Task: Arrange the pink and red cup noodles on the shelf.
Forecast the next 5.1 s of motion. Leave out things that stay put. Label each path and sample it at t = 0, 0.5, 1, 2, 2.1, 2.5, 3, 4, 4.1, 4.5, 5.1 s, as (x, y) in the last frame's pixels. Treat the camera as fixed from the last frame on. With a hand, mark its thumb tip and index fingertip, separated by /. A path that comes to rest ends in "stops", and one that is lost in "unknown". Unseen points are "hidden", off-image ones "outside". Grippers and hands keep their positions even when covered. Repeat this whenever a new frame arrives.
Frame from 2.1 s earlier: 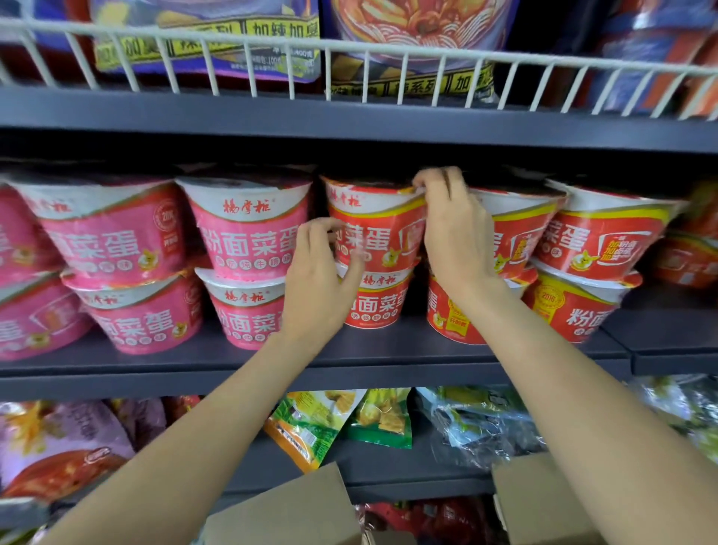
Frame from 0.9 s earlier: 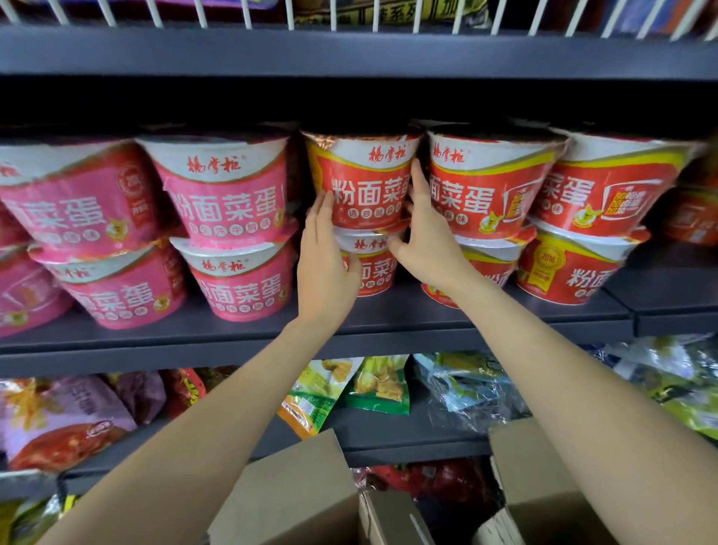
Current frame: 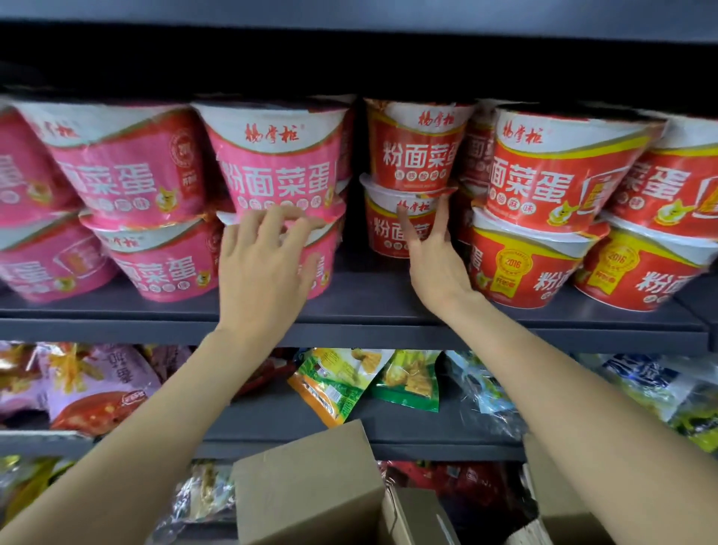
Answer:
red cup noodles: (402, 221) (397, 210) (418, 211) hidden hidden hidden hidden hidden hidden hidden hidden
red cup noodles: (561, 169) (561, 169) (562, 168) (426, 165) stops
red cup noodles: (527, 262) (527, 262) (535, 266) (417, 266) (409, 265) (416, 262) (415, 265) (416, 268) (415, 265) (416, 265) (429, 264)
left hand: (304, 250)/(306, 223) (290, 257)/(294, 221) (541, 253)/(480, 212) (421, 245)/(400, 199) (406, 242)/(385, 202) (397, 228)/(372, 182) (424, 187)/(387, 150) (390, 239)/(396, 226) (395, 240)/(401, 227) (393, 248)/(381, 224) (435, 237)/(426, 232)
right hand: (424, 261)/(403, 201) (404, 260)/(397, 211) (565, 280)/(601, 218) (434, 245)/(452, 227) (432, 257)/(443, 227) (471, 236)/(492, 195) (451, 250)/(475, 167) (448, 223)/(456, 204) (444, 224)/(456, 202) (440, 231)/(465, 179) (532, 222)/(531, 198)

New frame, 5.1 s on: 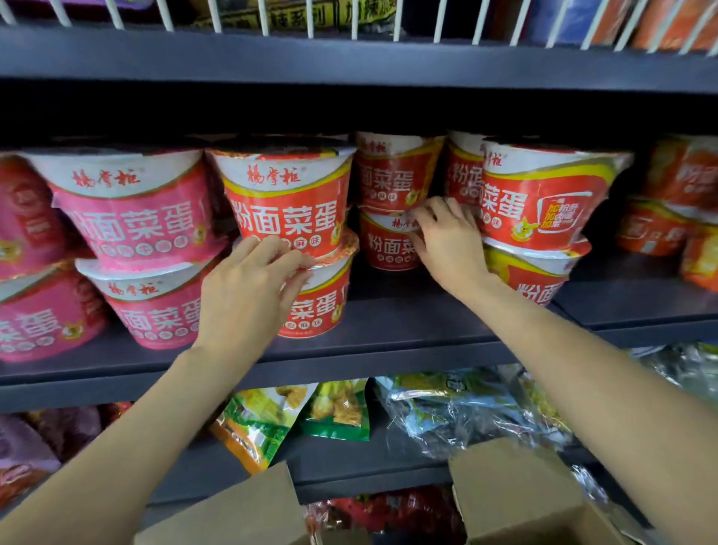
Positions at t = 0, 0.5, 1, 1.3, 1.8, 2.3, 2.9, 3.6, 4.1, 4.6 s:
red cup noodles: (546, 197) (546, 197) (546, 197) (546, 197) (546, 197) (546, 197) (546, 197) (546, 197) (541, 195) (422, 201)
red cup noodles: (536, 273) (536, 273) (536, 273) (536, 273) (536, 273) (536, 273) (536, 273) (536, 273) (525, 283) (427, 294)
left hand: (306, 269)/(300, 265) (306, 268)/(298, 265) (307, 269)/(300, 268) (304, 269)/(297, 266) (304, 270)/(300, 265) (301, 269)/(298, 264) (300, 267)/(300, 263) (311, 284)/(324, 259) (515, 271)/(485, 220) (409, 303)/(387, 242)
right hand: (422, 244)/(419, 222) (412, 217)/(416, 213) (402, 198)/(399, 180) (426, 175)/(416, 143) (371, 226)/(358, 190) (389, 212)/(422, 191) (379, 194)/(439, 170) (428, 261)/(426, 233) (564, 242)/(556, 219) (442, 257)/(456, 235)

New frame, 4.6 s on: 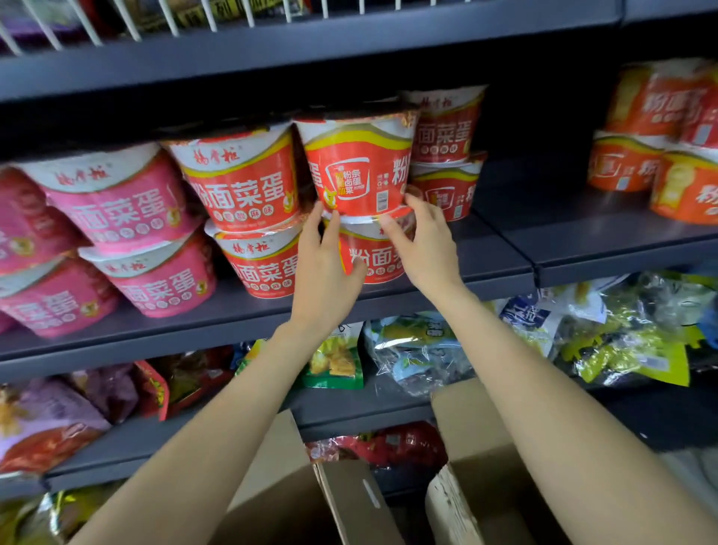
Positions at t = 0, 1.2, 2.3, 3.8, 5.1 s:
red cup noodles: (445, 125) (445, 125) (445, 125) (472, 146) (492, 144)
red cup noodles: (447, 189) (447, 189) (447, 189) (447, 189) (486, 229)
left hand: (360, 256)/(334, 204) (356, 215)/(327, 172) (360, 235)/(338, 221) (492, 190)/(453, 142) (523, 198)/(479, 143)
right hand: (383, 212)/(401, 191) (396, 216)/(413, 152) (419, 224)/(420, 178) (514, 178)/(516, 132) (541, 162)/(535, 127)

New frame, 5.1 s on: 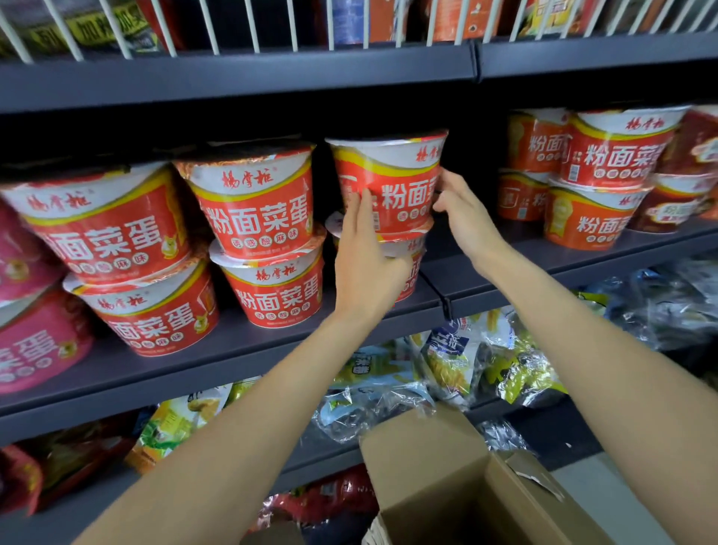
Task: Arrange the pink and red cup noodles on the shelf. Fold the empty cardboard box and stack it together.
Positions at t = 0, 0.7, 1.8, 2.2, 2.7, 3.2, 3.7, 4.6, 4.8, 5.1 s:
red cup noodles: (389, 183) (383, 186) (376, 183) (368, 207) stops
red cup noodles: (401, 262) (387, 269) (385, 262) (375, 262) stops
left hand: (413, 239)/(370, 184) (369, 263)/(348, 216) (373, 259)/(349, 207) (263, 404)/(285, 355) outside outside outside unknown
right hand: (433, 201)/(427, 168) (409, 253)/(416, 202) (396, 261)/(412, 203) (390, 375)/(367, 339) outside outside outside unknown

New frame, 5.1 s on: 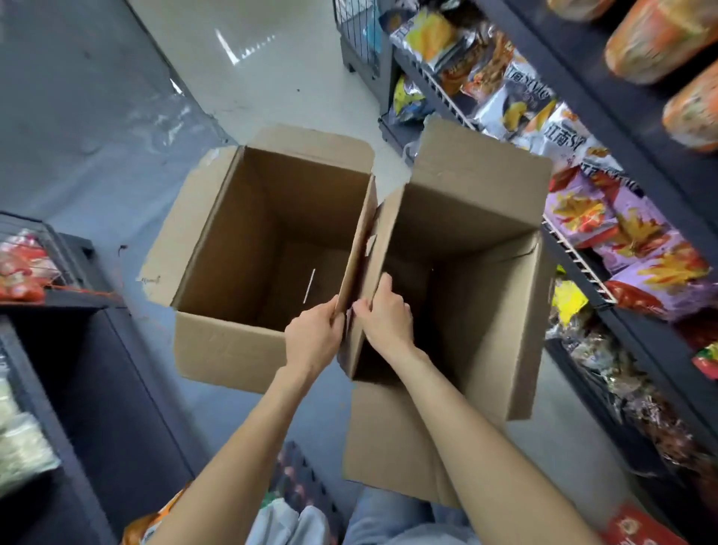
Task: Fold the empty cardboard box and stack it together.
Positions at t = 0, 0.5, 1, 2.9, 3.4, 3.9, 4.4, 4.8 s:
cardboard box with pink print: (454, 303) (340, 140) (305, 88) (313, 55) stops
cardboard box with orange print: (275, 247) (184, 140) (192, 122) hidden hidden hidden hidden hidden
cardboard box with red print: (639, 528) (639, 528) (639, 528) (639, 528) (639, 528) outside outside outside
left hand: (343, 309)/(349, 304) (231, 128)/(238, 121) (233, 81)/(231, 72) (512, 354)/(513, 354) outside outside outside outside
right hand: (361, 294)/(380, 277) (223, 90)/(246, 83) (218, 58)/(226, 51) outside/(476, 543) outside outside outside outside

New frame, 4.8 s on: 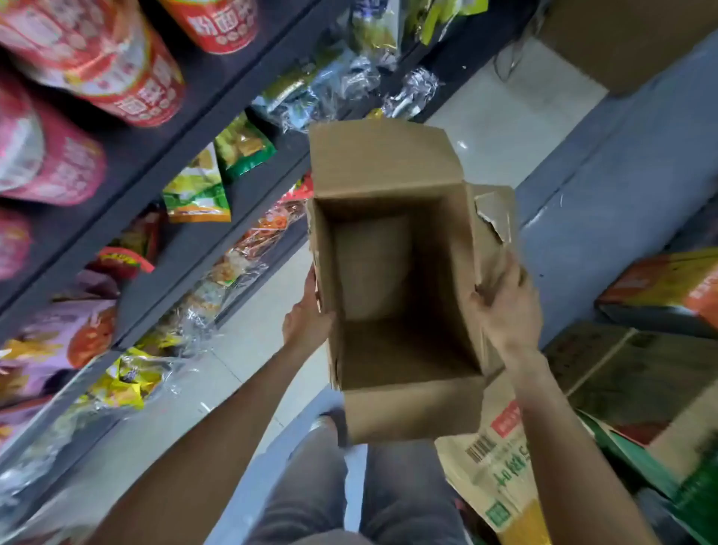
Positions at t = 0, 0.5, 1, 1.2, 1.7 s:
cardboard box with red print: (402, 281) (281, 424) outside outside outside
left hand: (338, 302)/(312, 265) outside/(123, 496) outside outside outside
right hand: (473, 292)/(512, 255) (327, 523)/(351, 455) outside outside outside

